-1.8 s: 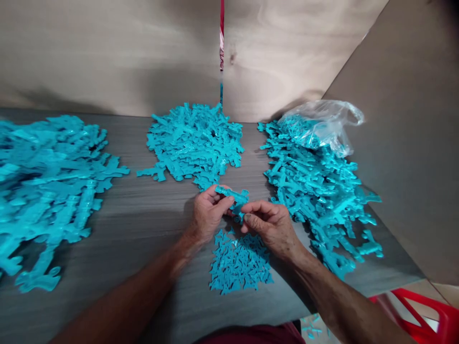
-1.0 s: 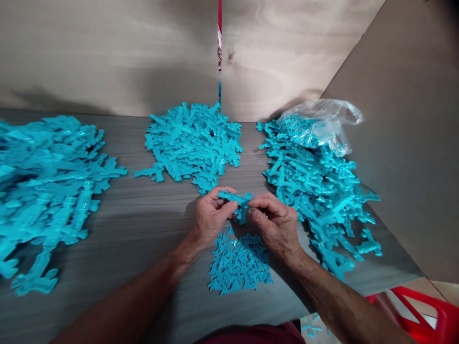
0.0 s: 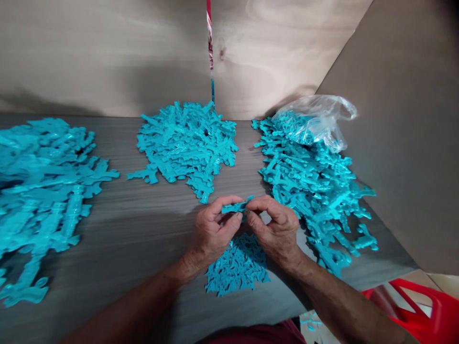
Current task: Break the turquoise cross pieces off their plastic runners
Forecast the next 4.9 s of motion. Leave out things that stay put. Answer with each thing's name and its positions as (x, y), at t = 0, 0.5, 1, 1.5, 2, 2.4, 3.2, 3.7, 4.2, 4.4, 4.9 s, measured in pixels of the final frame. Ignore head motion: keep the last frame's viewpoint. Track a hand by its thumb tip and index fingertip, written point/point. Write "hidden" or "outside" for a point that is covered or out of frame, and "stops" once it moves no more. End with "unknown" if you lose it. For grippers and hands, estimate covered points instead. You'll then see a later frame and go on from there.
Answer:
turquoise plastic cross piece: (237, 206) (235, 208) (236, 209) (237, 218) (237, 220) (237, 217) (235, 207) (234, 209) (233, 207) stops
left hand: (240, 215)/(242, 202) (237, 214)/(241, 203) (241, 217)/(241, 203) (241, 223)/(249, 209) (241, 225)/(250, 214) (239, 221)/(246, 212) (242, 215)/(237, 197) (235, 216)/(238, 206) (238, 213)/(239, 203) stops
right hand: (250, 210)/(248, 214) (250, 213)/(241, 210) (251, 215)/(245, 216) (253, 222)/(246, 223) (252, 223)/(247, 223) (249, 220)/(249, 222) (248, 213)/(249, 219) (247, 214)/(246, 219) (246, 215)/(244, 217) (245, 216)/(242, 216) (243, 217)/(239, 220)

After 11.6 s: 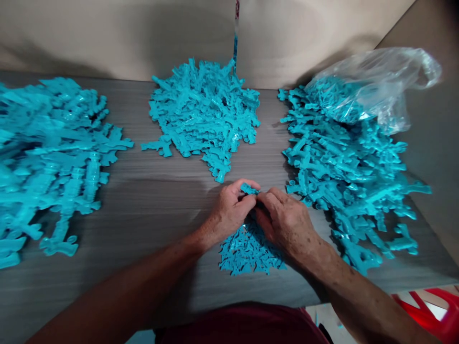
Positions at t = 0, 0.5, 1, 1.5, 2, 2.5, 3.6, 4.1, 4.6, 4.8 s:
turquoise plastic cross piece: (250, 190) (250, 190) (250, 190) (248, 189) (249, 187) (248, 190) (249, 190) (252, 193) (241, 179) hidden
left hand: (254, 198)/(259, 191) (254, 198)/(259, 190) (254, 198)/(258, 191) (255, 197)/(257, 188) (254, 190)/(254, 181) (254, 197)/(253, 181) (253, 199)/(256, 188) (251, 201)/(259, 189) (241, 182)/(241, 166) (215, 153)/(202, 129)
right hand: (258, 205)/(257, 206) (260, 206)/(257, 206) (260, 206)/(256, 206) (258, 204)/(256, 204) (264, 200)/(260, 197) (263, 198)/(258, 195) (265, 198)/(258, 199) (266, 200)/(271, 198) (267, 190)/(271, 186) (278, 184)/(278, 180)

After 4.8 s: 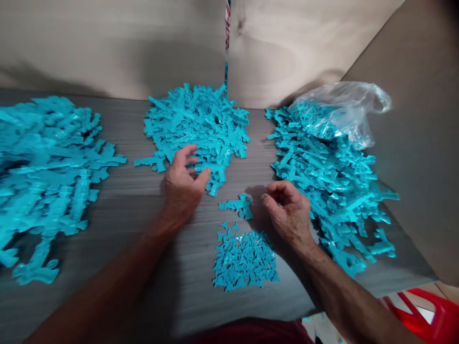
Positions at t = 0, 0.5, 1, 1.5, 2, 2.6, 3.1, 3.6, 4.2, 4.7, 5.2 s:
turquoise plastic cross piece: (238, 205) (240, 206) (239, 203) (237, 200) (222, 178) (227, 181) (220, 181) (220, 181) (219, 178) hidden hidden
bunch of turquoise plastic pieces: hidden hidden hidden hidden hidden hidden (295, 173) (295, 171) (286, 168) (271, 166) (270, 168)
left hand: (209, 169)/(197, 148) (230, 206)/(236, 204) (229, 206)/(237, 199) (229, 206)/(240, 190) (219, 184)/(223, 172) (229, 192)/(235, 185) (239, 228)/(243, 212) (262, 299)/(267, 237) (225, 201)/(234, 191) (217, 192)/(226, 184) (239, 219)/(241, 209)
right hand: (268, 197)/(268, 193) (273, 194)/(270, 191) (251, 215)/(255, 219) (238, 230)/(235, 223) (242, 224)/(242, 228) (245, 223)/(242, 227) (270, 198)/(261, 198) (287, 193)/(294, 175) (274, 199)/(277, 184) (264, 201)/(258, 189) (271, 208)/(266, 200)

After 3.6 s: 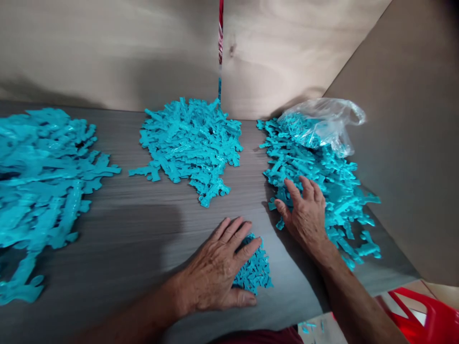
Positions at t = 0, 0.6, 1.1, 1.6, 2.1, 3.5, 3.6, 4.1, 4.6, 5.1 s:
turquoise plastic cross piece: hidden hidden hidden hidden hidden (247, 204) (246, 206) (238, 224) stops
turquoise plastic cross piece: hidden hidden hidden hidden hidden (249, 165) (249, 165) (254, 164) (251, 182) (252, 201)
bunch of turquoise plastic pieces: (285, 179) (277, 177) (263, 175) (261, 177) (267, 173) (279, 178) (278, 178) (280, 175) (280, 175) hidden
left hand: (257, 307)/(261, 244) (220, 210)/(229, 199) (212, 200)/(221, 192) (233, 226)/(235, 217) (234, 191)/(239, 187) (253, 184)/(256, 180) (249, 184)/(253, 181) (244, 173)/(259, 164) (242, 188)/(249, 182) (242, 207)/(249, 199)
right hand: (279, 200)/(285, 183) (267, 206)/(269, 191) (257, 209)/(252, 196) (264, 215)/(259, 207) (271, 207)/(263, 200) (275, 200)/(278, 204) (275, 200)/(279, 204) (278, 197)/(280, 202) (277, 197)/(279, 200) (263, 234)/(262, 240)

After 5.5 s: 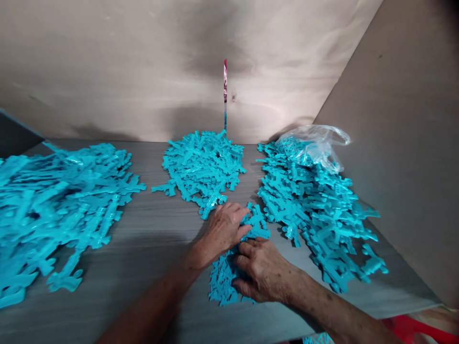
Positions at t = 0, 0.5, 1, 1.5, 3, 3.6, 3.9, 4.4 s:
turquoise plastic cross piece: (252, 215) (253, 213) (241, 212) stops
left hand: (249, 228)/(251, 215) (242, 222)/(250, 212) (227, 214)/(228, 211) (226, 218)/(231, 218) (243, 225)/(238, 207) (246, 231)/(242, 227) (244, 235)/(246, 227) (247, 236)/(253, 233)
right hand: (236, 284)/(241, 271) (244, 271)/(248, 277) (255, 236)/(257, 236) (258, 232)/(260, 230) (257, 230)/(258, 233) (257, 236)/(256, 239) stops

